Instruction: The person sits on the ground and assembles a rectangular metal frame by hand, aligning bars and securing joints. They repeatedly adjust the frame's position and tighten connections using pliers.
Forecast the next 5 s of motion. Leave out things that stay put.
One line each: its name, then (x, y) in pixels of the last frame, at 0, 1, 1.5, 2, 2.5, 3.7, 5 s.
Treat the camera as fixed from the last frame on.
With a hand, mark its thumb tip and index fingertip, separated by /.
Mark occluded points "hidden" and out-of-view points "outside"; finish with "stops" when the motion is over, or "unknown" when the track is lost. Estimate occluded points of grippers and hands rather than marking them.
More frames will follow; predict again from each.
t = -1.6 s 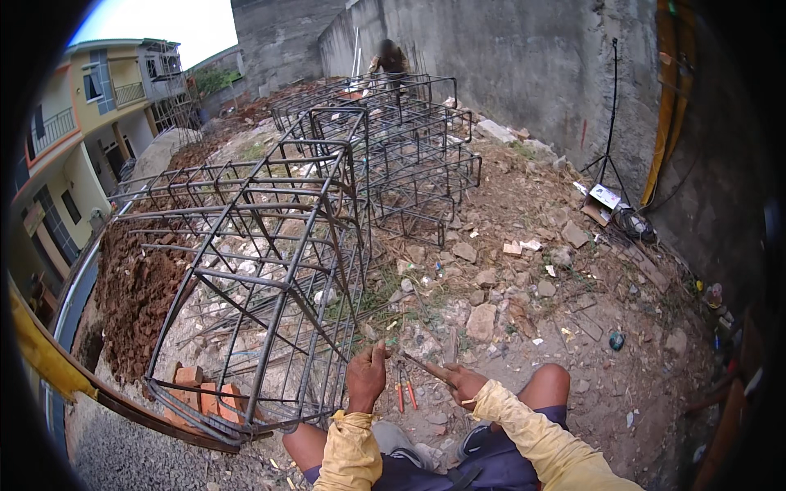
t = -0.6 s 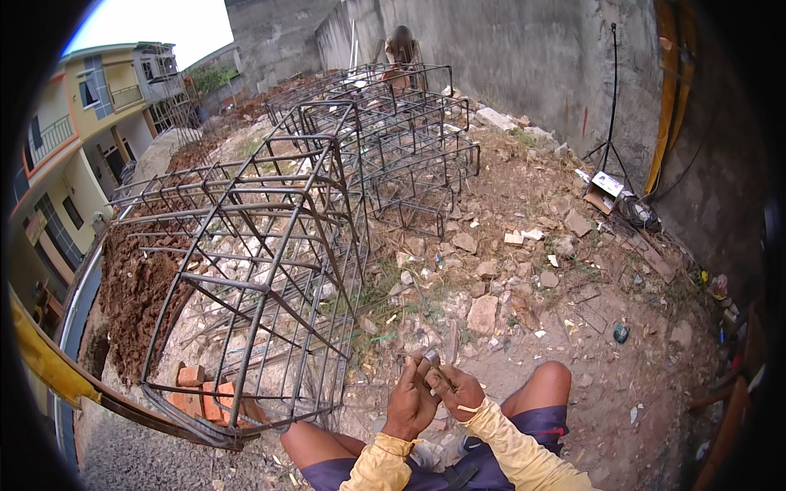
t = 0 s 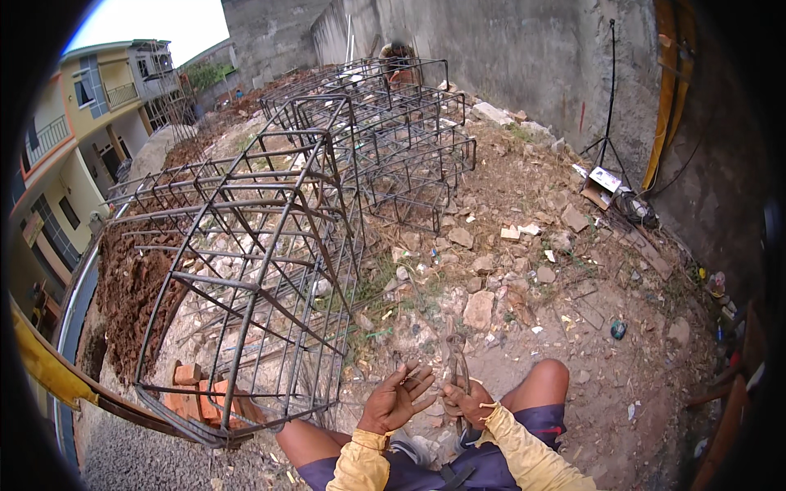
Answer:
rusty steel pincers: (458, 371) (447, 379) (441, 369) (456, 316) (445, 274) (343, 214) (335, 213)
thin tie wire: (436, 383) (414, 370) (416, 375) (427, 307) (422, 273) (317, 225) (314, 225)
left hand: (401, 367)/(416, 365) (387, 367)/(391, 354) (385, 362)/(387, 345) (344, 258)/(316, 246) (311, 216)/(299, 211) (288, 219)/(289, 218) (299, 218)/(302, 203)
right hand: (446, 385)/(445, 394) (437, 387)/(433, 395) (429, 384)/(430, 385) (440, 319)/(442, 321) (426, 275)/(424, 279) (346, 221)/(346, 208) (325, 229)/(329, 231)

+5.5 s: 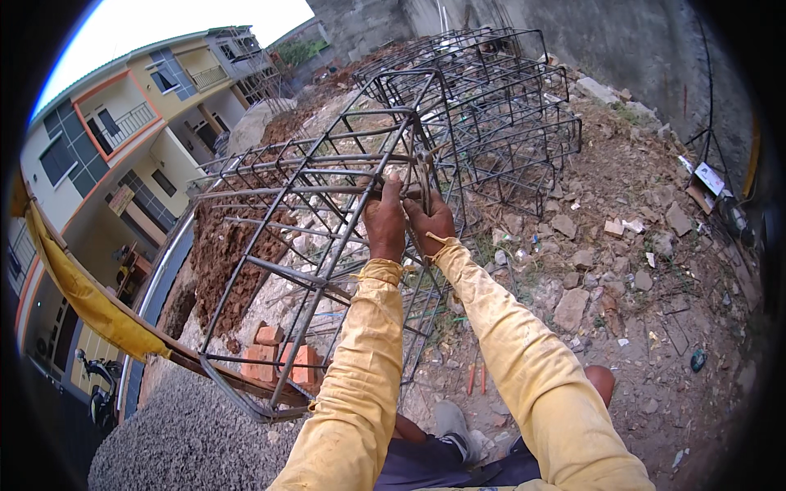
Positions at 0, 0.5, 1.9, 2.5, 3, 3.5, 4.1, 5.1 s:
rusty steel pincers: (426, 193) (437, 185) (412, 177) (423, 174) (422, 178) (421, 179) stops
left hand: (394, 177)/(399, 177) (397, 191)/(394, 196) (406, 220)/(406, 227) (388, 216)/(383, 220) (375, 194)/(365, 185) (376, 192)/(359, 187) (378, 196)/(377, 187) (380, 191)/(367, 182)

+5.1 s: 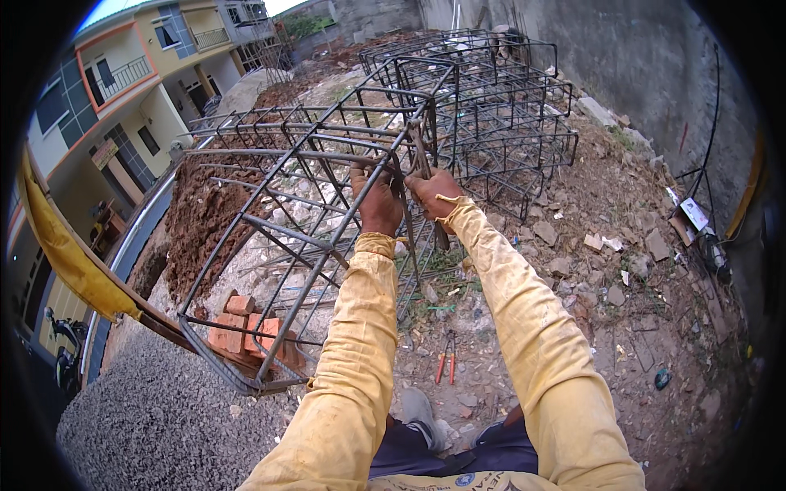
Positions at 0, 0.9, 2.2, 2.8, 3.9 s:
rusty steel pincers: (421, 162) (426, 168) (442, 194) (423, 197) (449, 231)
thin tie wire: (398, 179) (395, 180) (414, 185) (406, 198) (418, 200)
left hand: (385, 168)/(375, 158) (386, 185)/(377, 170) (402, 174)/(400, 175) (403, 174)/(404, 174) (393, 178)/(398, 169)
right hand: (406, 182)/(410, 186) (404, 175)/(408, 173) (417, 184)/(418, 196) (407, 213)/(410, 212) (455, 202)/(443, 211)

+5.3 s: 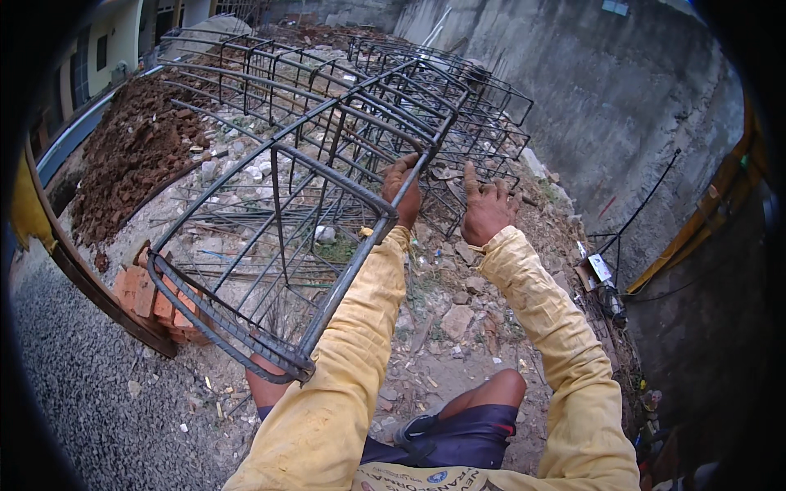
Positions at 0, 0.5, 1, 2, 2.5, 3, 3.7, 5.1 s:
rusty steel pincers: (473, 182) (477, 193) (468, 191) (438, 208) (446, 221) (426, 213) (434, 218) (430, 221)
left hand: (410, 168)/(416, 157) (410, 168)/(417, 157) (409, 170)/(413, 157) (411, 180)/(413, 166) (396, 167)/(403, 162) (401, 177)/(402, 168) stops
right hand: (474, 213)/(470, 165) (471, 212)/(465, 171) (486, 206)/(457, 177) (425, 214)/(430, 213) (443, 231)/(435, 241) (430, 230)/(422, 242) (440, 240)/(434, 253) (438, 246)/(431, 244)

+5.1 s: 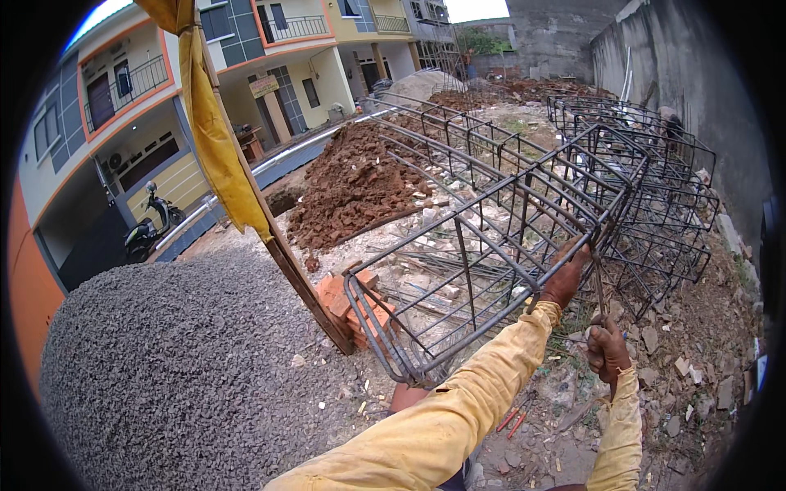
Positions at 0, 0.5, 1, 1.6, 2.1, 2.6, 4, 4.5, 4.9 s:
rusty steel pincers: (601, 298) (615, 293) (618, 291) (629, 306) (635, 262) (623, 268) (617, 291) (624, 293) (622, 296)
left hand: (589, 251)/(587, 243) (590, 252)/(592, 242) (591, 248)/(592, 238) (574, 242)/(580, 239) (582, 243)/(591, 245) (583, 244)/(588, 243) (590, 245)/(591, 234) stops
right hand: (601, 325)/(598, 322) (623, 314)/(623, 289) (627, 317)/(626, 298) (628, 332)/(627, 311) (653, 301)/(639, 261) (640, 299)/(632, 263) (608, 315)/(621, 318) (625, 317)/(647, 295) (635, 306)/(621, 324)

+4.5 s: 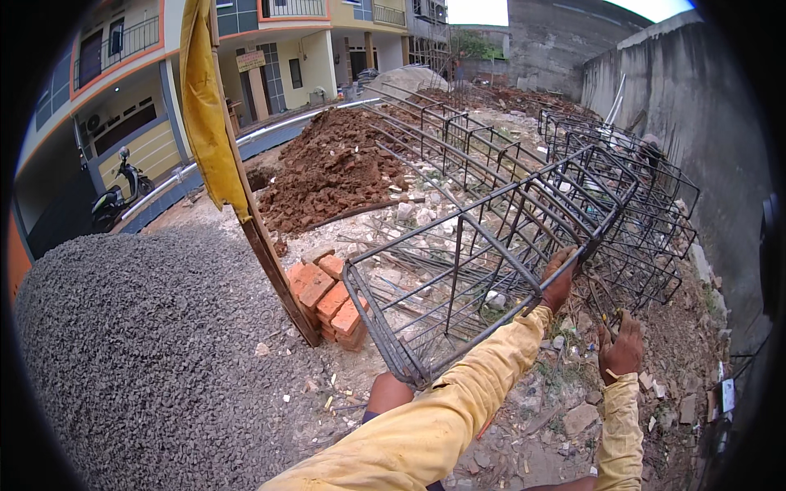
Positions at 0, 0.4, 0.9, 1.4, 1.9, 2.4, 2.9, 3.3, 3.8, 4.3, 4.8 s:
rusty steel pincers: (603, 304) (601, 307) (596, 309) (597, 303) (599, 315) (595, 308) (592, 310) (582, 343) (557, 390) (590, 377) (589, 361)
thin tie wire: hidden hidden hidden hidden hidden hidden (579, 266) (583, 291) (556, 358) (566, 354) (575, 347)
left hand: (576, 255)/(577, 247) (576, 258)/(573, 247) (574, 261)/(573, 247) (574, 258)/(574, 247) (574, 255)/(573, 246) (577, 253)/(578, 246) (573, 257)/(574, 250) (564, 249)/(569, 248) (548, 349)/(550, 361) (546, 338)/(551, 340) (580, 310)/(585, 308)
right hand: (603, 327)/(625, 309) (614, 317)/(598, 333) (585, 336)/(590, 342) (598, 328)/(611, 312) (613, 313)/(591, 333) (594, 338)/(597, 331) (615, 324)/(589, 338) (592, 338)/(576, 337) (558, 403)/(558, 394) (572, 383)/(570, 375) (572, 362)/(569, 361)

